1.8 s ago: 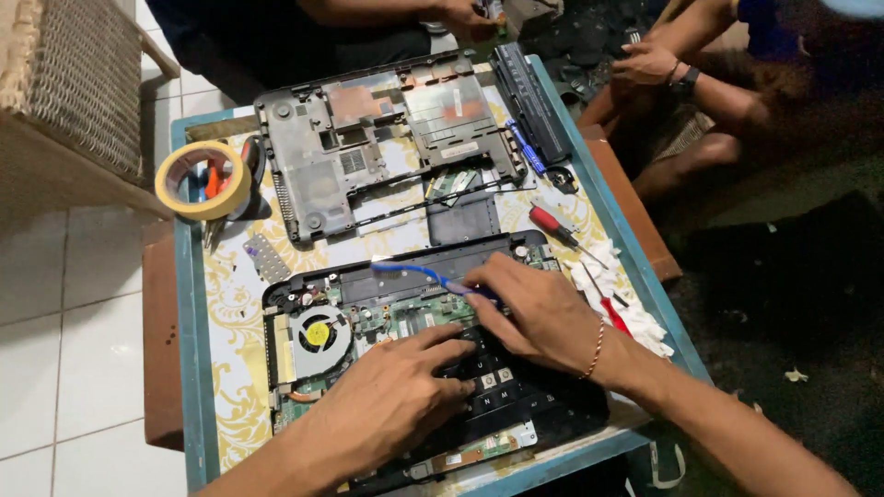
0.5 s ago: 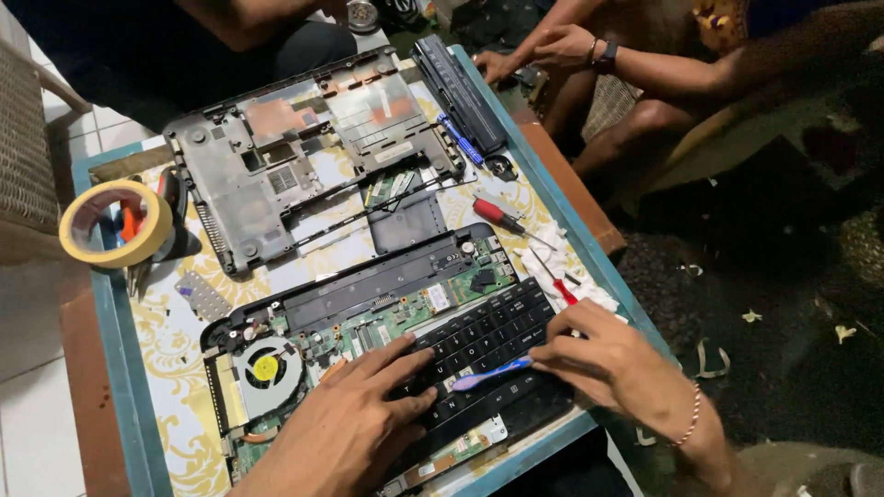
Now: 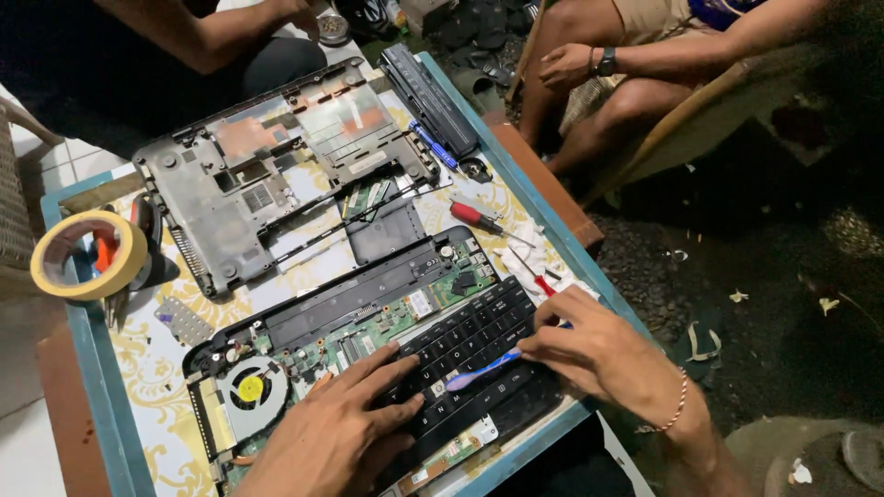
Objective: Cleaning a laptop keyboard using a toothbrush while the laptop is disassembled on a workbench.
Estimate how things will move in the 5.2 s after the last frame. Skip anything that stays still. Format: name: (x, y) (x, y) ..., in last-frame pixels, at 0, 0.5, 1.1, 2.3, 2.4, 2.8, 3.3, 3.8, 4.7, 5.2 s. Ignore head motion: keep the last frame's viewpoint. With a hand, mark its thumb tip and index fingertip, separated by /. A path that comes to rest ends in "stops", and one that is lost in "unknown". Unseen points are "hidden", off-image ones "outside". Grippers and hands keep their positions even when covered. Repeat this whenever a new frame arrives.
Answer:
blue toothbrush: (508, 358) (490, 368) (492, 366) (512, 352) (508, 355) (515, 349) (508, 370) (511, 350) (506, 375) (513, 382)
right hand: (523, 364)/(522, 355) (512, 368)/(516, 359) (514, 365)/(520, 357) (546, 362)/(528, 337) (540, 363)/(522, 342) (545, 366)/(525, 340) (542, 382)/(523, 352) (543, 371)/(529, 344) (545, 380)/(523, 357) (532, 380)/(538, 372)

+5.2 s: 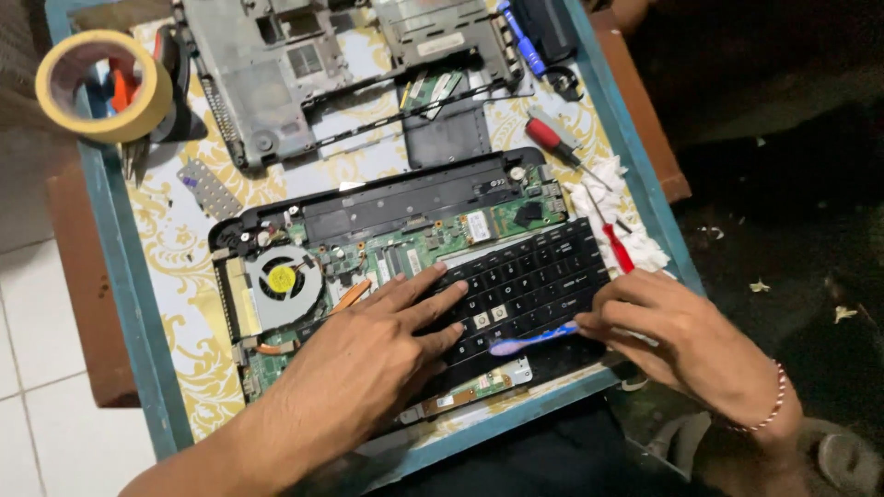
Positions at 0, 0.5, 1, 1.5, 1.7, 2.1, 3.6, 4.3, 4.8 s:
blue toothbrush: (561, 331) (547, 314) (553, 328) (551, 323) (553, 324) (549, 313) (578, 265) (545, 315) (572, 308)
right hand: (584, 334)/(593, 327) (572, 327)/(578, 319) (576, 338)/(580, 330) (576, 338)/(573, 327) (578, 336)/(577, 327) (572, 328)/(570, 312) (581, 289)/(583, 285) (563, 328)/(555, 300) (596, 320)/(577, 298)

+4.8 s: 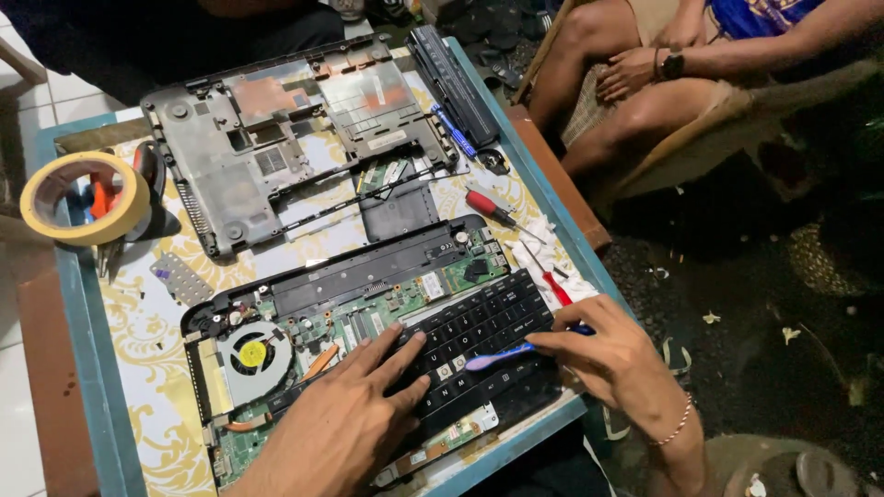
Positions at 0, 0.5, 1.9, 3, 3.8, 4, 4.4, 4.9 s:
blue toothbrush: (525, 348) (500, 359) (533, 346) (548, 342) (532, 336) (519, 349) (532, 349) (522, 356)
left hand: (416, 425)/(424, 380) (417, 451)/(429, 404) (412, 457)/(440, 392) stops
right hand: (548, 356)/(527, 338) (530, 366)/(508, 346) (543, 360)/(532, 333) (562, 349)/(562, 323) (538, 349)/(533, 327) (530, 361)/(525, 337) (541, 360)/(534, 339) (534, 373)/(526, 344)

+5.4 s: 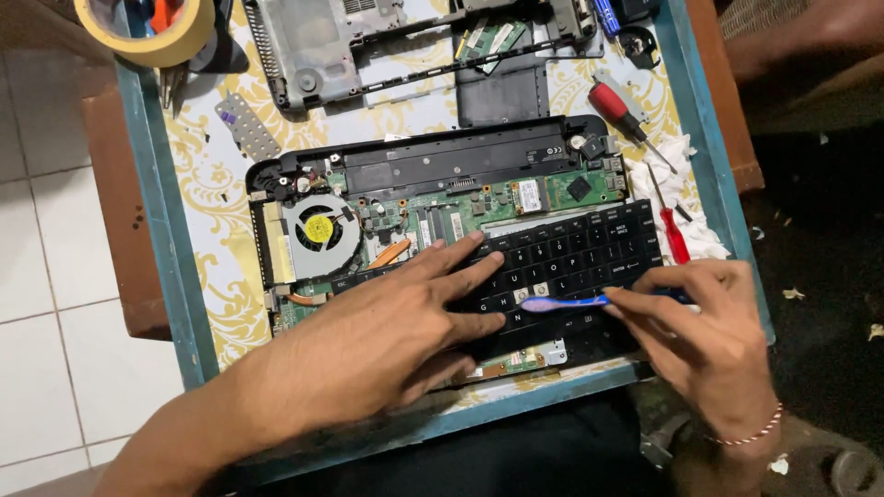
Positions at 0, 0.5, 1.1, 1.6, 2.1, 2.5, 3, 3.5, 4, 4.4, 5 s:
blue toothbrush: (599, 300) (617, 287) (617, 282) (604, 298) (600, 300) (594, 301) (611, 292) (599, 288) (579, 289) (542, 298) (493, 310)
left hand: (467, 362)/(503, 313) (430, 333)/(496, 305) (439, 345)/(498, 295) (440, 341)/(498, 298) (441, 344)/(495, 299) (440, 349)/(498, 299) (439, 350)/(494, 297) (432, 347)/(498, 300) (428, 362)/(484, 306) (413, 364)/(443, 323) (374, 371)/(403, 334)
right hand: (614, 311)/(621, 286) (620, 308)/(624, 277) (619, 304)/(627, 273) (612, 311)/(616, 285) (621, 315)/(627, 286) (608, 318)/(609, 285) (621, 311)/(622, 281) (609, 304)/(613, 279) (591, 308)/(593, 279) (559, 313)/(562, 283) (515, 325)/(510, 296)

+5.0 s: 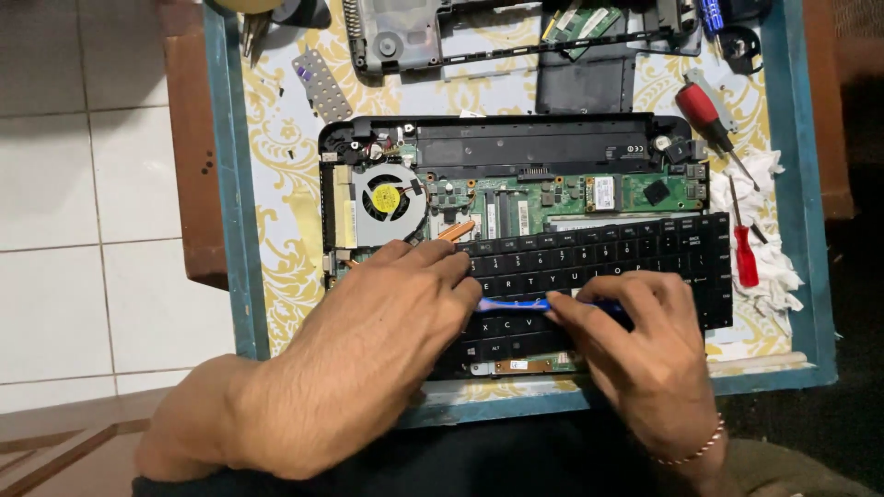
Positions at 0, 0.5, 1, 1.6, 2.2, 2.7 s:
blue toothbrush: (544, 304) (537, 305) (510, 306) (628, 280) (590, 278) (596, 281)
black laptop keyboard: (558, 290) (556, 292) (575, 291) (571, 295) (576, 290) (575, 289)
left hand: (420, 346)/(454, 314) (396, 280)/(455, 254) (404, 248)/(424, 239) (426, 267)/(403, 251) (423, 256)/(407, 250) (433, 256)/(409, 251)
right hand: (564, 321)/(565, 292) (563, 326)/(559, 294) (531, 320)/(532, 293) (640, 296)/(648, 270) (603, 293)/(602, 265) (604, 293)/(603, 270)

